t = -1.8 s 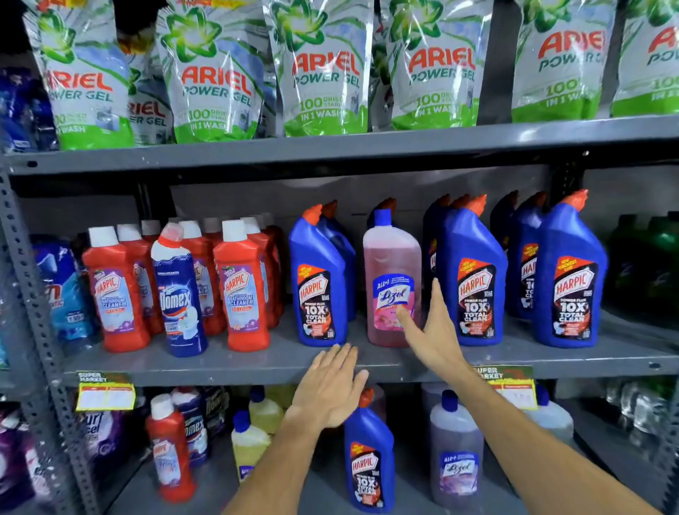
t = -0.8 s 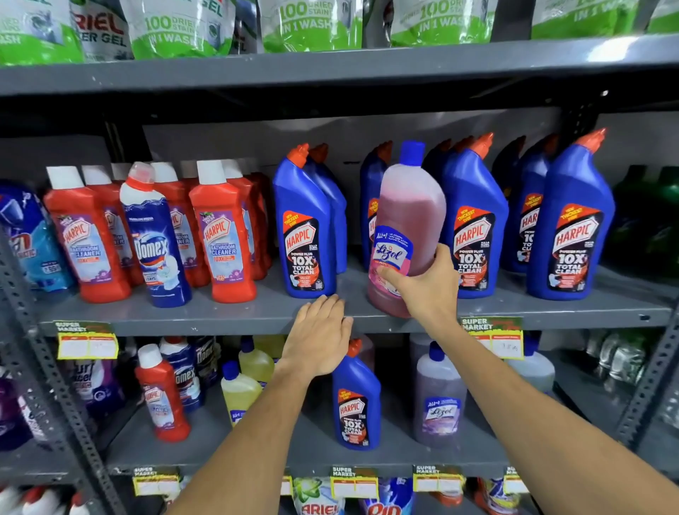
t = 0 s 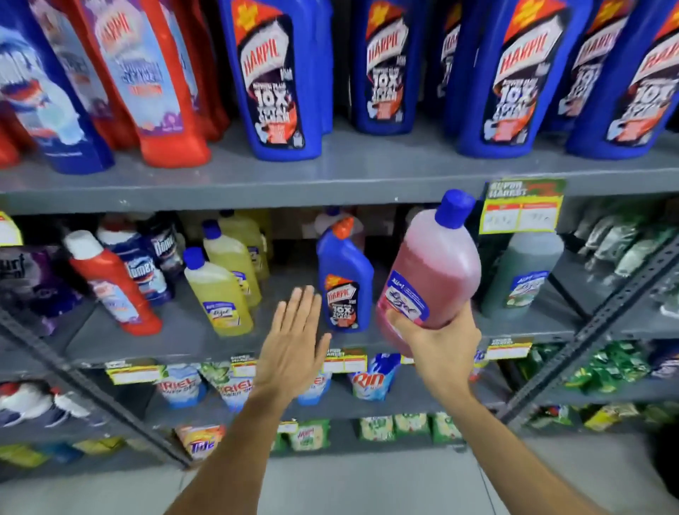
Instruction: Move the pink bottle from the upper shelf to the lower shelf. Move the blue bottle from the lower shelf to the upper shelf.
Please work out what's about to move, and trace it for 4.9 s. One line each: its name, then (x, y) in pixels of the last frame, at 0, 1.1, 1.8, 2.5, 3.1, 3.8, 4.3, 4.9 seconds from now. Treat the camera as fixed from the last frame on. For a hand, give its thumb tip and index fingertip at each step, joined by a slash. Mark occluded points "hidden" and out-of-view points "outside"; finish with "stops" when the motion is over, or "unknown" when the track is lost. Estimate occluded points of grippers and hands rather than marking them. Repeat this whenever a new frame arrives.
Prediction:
pink Lizol bottle: (430, 274) (393, 280) (384, 271) stops
blue Harpic toilet cleaner bottle: (345, 279) (345, 279) (345, 279) (341, 282) (348, 284) outside (396, 41) (394, 41)
left hand: (326, 333)/(312, 296) (314, 346)/(303, 321) (315, 346)/(304, 322) (314, 344)/(303, 320) (295, 326)/(274, 294) (310, 178)/(286, 149) (310, 182)/(288, 155) (311, 182)/(289, 161)
right hand: (390, 313)/(429, 289) (387, 334)/(395, 323) (352, 321)/(372, 293) (342, 311)/(356, 265) (348, 318)/(368, 266) outside (382, 84)/outside (386, 145)/(424, 74)

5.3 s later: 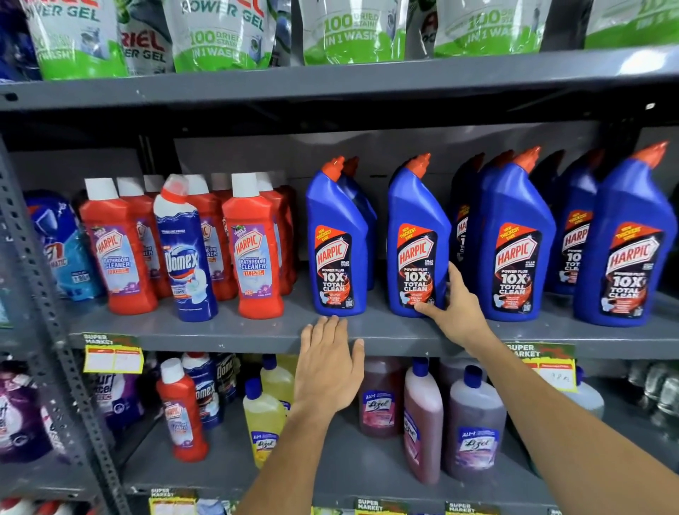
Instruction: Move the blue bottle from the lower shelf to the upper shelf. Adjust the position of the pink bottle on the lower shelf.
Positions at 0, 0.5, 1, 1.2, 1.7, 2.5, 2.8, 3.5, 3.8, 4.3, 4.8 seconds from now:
pink Lizol bottle: (422, 422) (422, 422) (422, 422) (422, 422) (422, 422) (422, 414) (393, 418) (387, 412) stops
left hand: (358, 338)/(340, 315) (358, 339)/(341, 316) (358, 339)/(342, 317) (358, 337)/(342, 313) (353, 439)/(340, 397) (332, 489)/(321, 461) stops
right hand: (416, 305)/(443, 262) (416, 305)/(445, 262) (418, 303)/(449, 263) (419, 296)/(461, 259) (423, 407)/(456, 374) (413, 454)/(437, 437) (393, 467)/(400, 436) (388, 479)/(400, 445) (396, 475)/(401, 445) (391, 471)/(399, 442) (391, 470)/(398, 440)

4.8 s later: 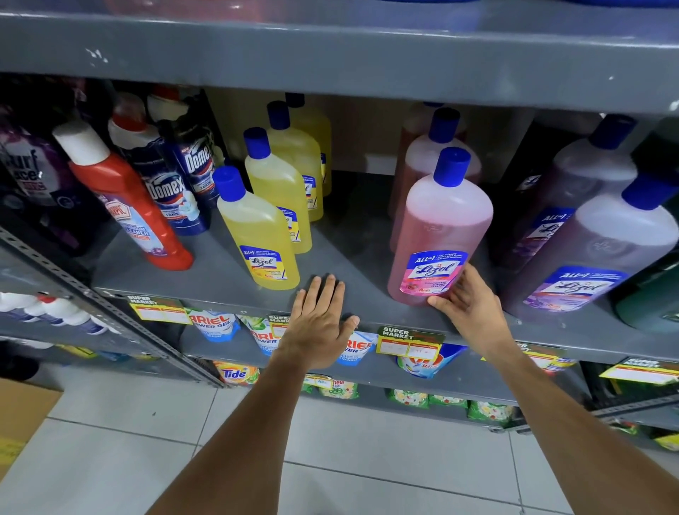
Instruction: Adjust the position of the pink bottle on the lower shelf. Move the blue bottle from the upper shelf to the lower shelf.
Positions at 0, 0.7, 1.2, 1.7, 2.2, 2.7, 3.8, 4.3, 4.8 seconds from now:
dark blue Domex bottle: outside outside outside outside outside hidden (174, 207) (191, 185) (193, 200)
left hand: (353, 316)/(340, 280) (363, 312)/(336, 271) (133, 180)/(10, 80) outside outside outside (139, 295)/(130, 264) stops
right hand: (431, 302)/(444, 269) (448, 302)/(460, 281) (298, 94)/(312, 28) outside outside unknown

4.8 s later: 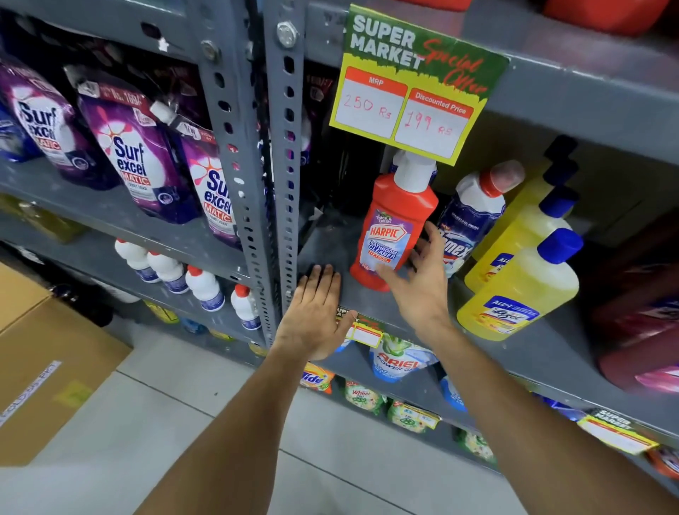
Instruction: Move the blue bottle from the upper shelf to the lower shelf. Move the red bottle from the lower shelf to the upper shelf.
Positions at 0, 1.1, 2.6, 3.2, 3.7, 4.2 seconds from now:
red Harpic bathroom cleaner bottle: (392, 225) (583, 123) outside outside outside outside
left hand: (353, 310)/(334, 273) (387, 207)/(328, 111) (495, 42)/outside (484, 53)/outside (487, 46)/outside (493, 44)/outside
right hand: (373, 268)/(418, 228) (646, 244)/outside (635, 25)/outside (622, 35)/outside (637, 26)/outside (645, 24)/outside

